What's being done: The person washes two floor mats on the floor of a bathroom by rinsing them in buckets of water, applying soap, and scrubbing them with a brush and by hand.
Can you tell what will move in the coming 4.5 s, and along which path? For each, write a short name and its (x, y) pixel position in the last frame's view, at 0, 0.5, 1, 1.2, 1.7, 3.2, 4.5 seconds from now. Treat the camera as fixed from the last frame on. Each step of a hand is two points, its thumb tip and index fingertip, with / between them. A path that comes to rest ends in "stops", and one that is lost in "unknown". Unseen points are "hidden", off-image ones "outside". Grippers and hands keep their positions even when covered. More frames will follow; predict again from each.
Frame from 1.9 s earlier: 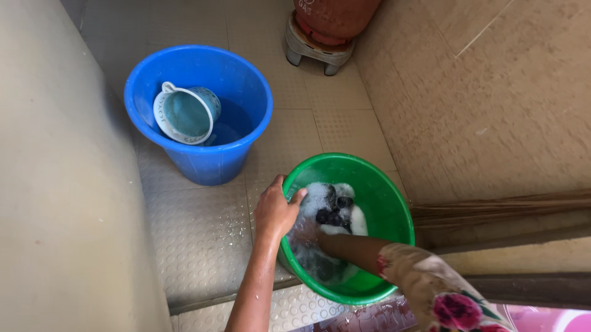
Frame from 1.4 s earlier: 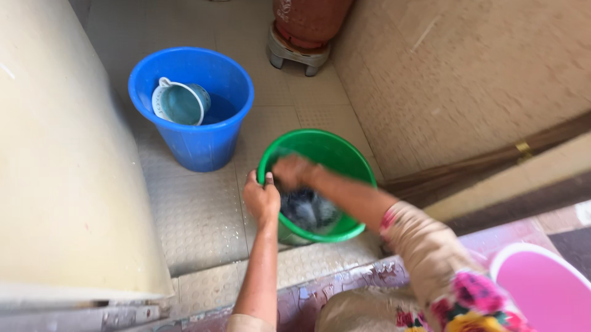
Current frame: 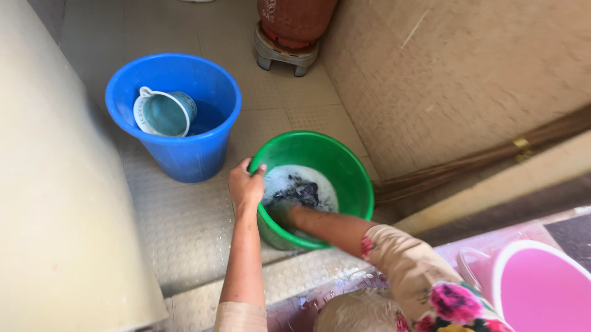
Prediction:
green plastic bucket: (311, 191) (291, 200) (302, 190) (298, 186) (297, 203) (299, 202) (303, 204)
dark shaggy multicolored mat: (294, 201) (299, 189) (290, 206) (286, 202) (311, 195) (327, 154) (328, 175)
left hand: (263, 166)/(257, 162) (242, 202)/(230, 200) (246, 180)/(238, 161) (244, 175)/(235, 157) (243, 187)/(235, 172) (242, 192)/(232, 178) (245, 193)/(234, 179)
right hand: (283, 238)/(278, 227) (320, 138)/(309, 116) (288, 242)/(269, 233) (282, 236)/(265, 230) (336, 167)/(300, 168) (366, 93)/(326, 75) (351, 129)/(308, 107)

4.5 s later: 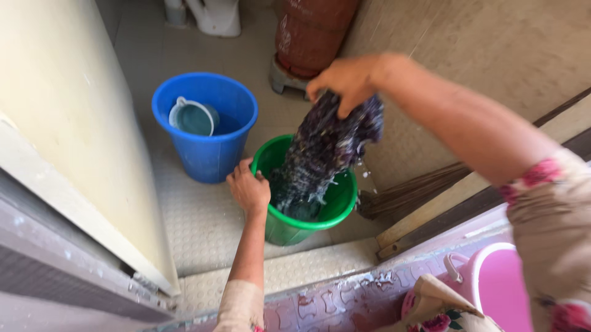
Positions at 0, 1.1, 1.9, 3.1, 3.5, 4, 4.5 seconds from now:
green plastic bucket: (304, 188) (300, 180) (299, 175) (312, 182) (309, 174) (304, 169) (307, 167)
dark shaggy multicolored mat: (325, 152) (291, 195) (288, 193) hidden (218, 185) (206, 217) (206, 217)
black mat with red flowers: hidden hidden hidden hidden hidden (293, 179) (299, 162)
left hand: (258, 174)/(251, 160) (259, 172)/(241, 154) (258, 181)/(246, 159) (277, 178)/(268, 163) (282, 175)/(270, 170) (269, 172)/(268, 151) (272, 164)/(270, 142)
right hand: (344, 117)/(315, 101) (298, 212)/(276, 206) (297, 198)/(278, 190) unknown

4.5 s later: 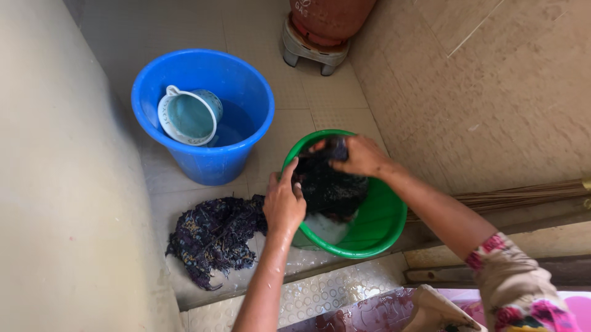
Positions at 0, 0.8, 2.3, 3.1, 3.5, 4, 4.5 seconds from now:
black mat with red flowers: (331, 183) (328, 214) (335, 192) (328, 195) (327, 202) (326, 207) (325, 199)
left hand: (297, 188)/(294, 159) (294, 176)/(303, 158) (296, 202)/(288, 183) (291, 182)/(291, 168) (292, 179)/(292, 166) (288, 178)/(292, 166) (288, 179)/(295, 162)
right hand: (330, 174)/(318, 155) (303, 229)/(288, 213) (352, 173)/(346, 154) (300, 227)/(286, 204) (305, 221)/(295, 203) (298, 233)/(293, 218) (286, 230)/(284, 220)

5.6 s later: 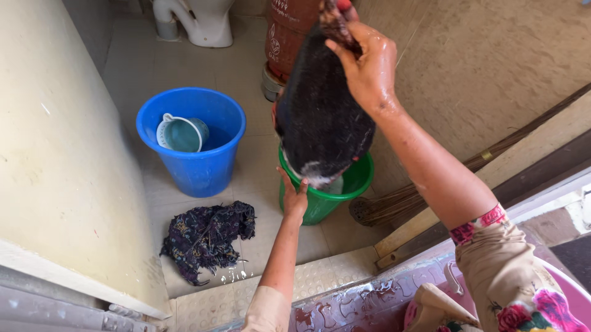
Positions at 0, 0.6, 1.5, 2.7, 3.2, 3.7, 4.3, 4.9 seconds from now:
green plastic bucket: (325, 183) (330, 169) (313, 193) (296, 166) (304, 178) (310, 164) (321, 177) (317, 169)
black mat with red flowers: (323, 106) (221, 221) (206, 248) (206, 248) (214, 246) stops
left hand: (306, 179)/(277, 169) (269, 235)/(264, 229) (274, 188)/(263, 168) (260, 187)/(254, 180) (250, 238)/(239, 226) (252, 245)/(248, 229) stops
right hand: (326, 47)/(336, 33) (196, 245)/(192, 228) (290, 224)/(290, 227) (305, 210)/(300, 202) (300, 153)/(300, 140) (278, 157)/(279, 145) (338, 137)/(360, 123) (360, 147)/(363, 158)

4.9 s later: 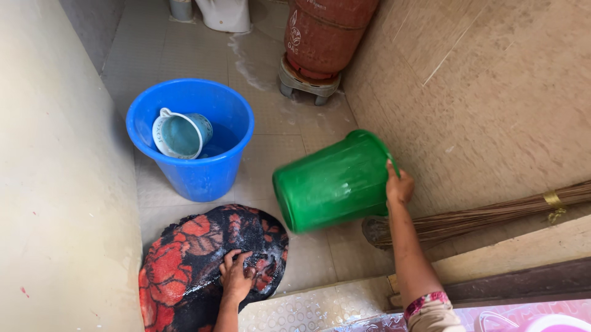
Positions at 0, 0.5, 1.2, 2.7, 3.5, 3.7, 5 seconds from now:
green plastic bucket: (334, 183) (337, 165) (319, 125) (286, 91) stops
dark shaggy multicolored mat: hidden hidden hidden (175, 256) (205, 245) (199, 242) (244, 224)
black mat with red flowers: (212, 266) (213, 266) (214, 269) (259, 208) (319, 196) (308, 202) (334, 189)
left hand: (254, 272)/(251, 253) (253, 271)/(252, 254) (254, 270)/(252, 253) (208, 254)/(207, 243) (222, 276)/(195, 263) (215, 272)/(183, 261) (153, 210)/(157, 202)
right hand: (388, 162)/(390, 175) (395, 182)/(384, 188) (322, 157)/(327, 147) (295, 169)/(296, 165) (365, 143)/(366, 137) (355, 163)/(361, 154) (321, 198)/(334, 180)

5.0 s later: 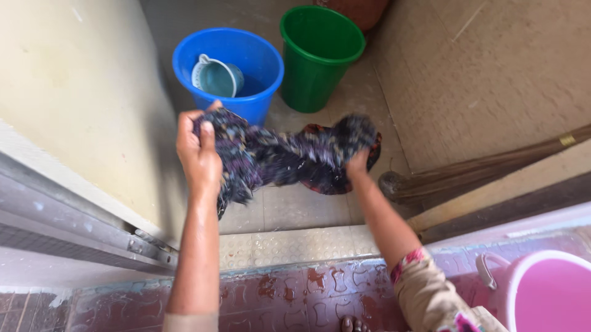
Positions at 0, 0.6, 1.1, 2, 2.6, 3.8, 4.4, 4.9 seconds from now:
dark shaggy multicolored mat: (272, 155) (294, 170) (294, 170) (294, 170) hidden hidden hidden hidden
left hand: (208, 122)/(210, 115) (246, 185)/(251, 181) (361, 121)/(368, 110) outside outside unknown
right hand: (340, 146)/(353, 130) (364, 151)/(359, 150) (366, 122)/(365, 117) outside outside unknown

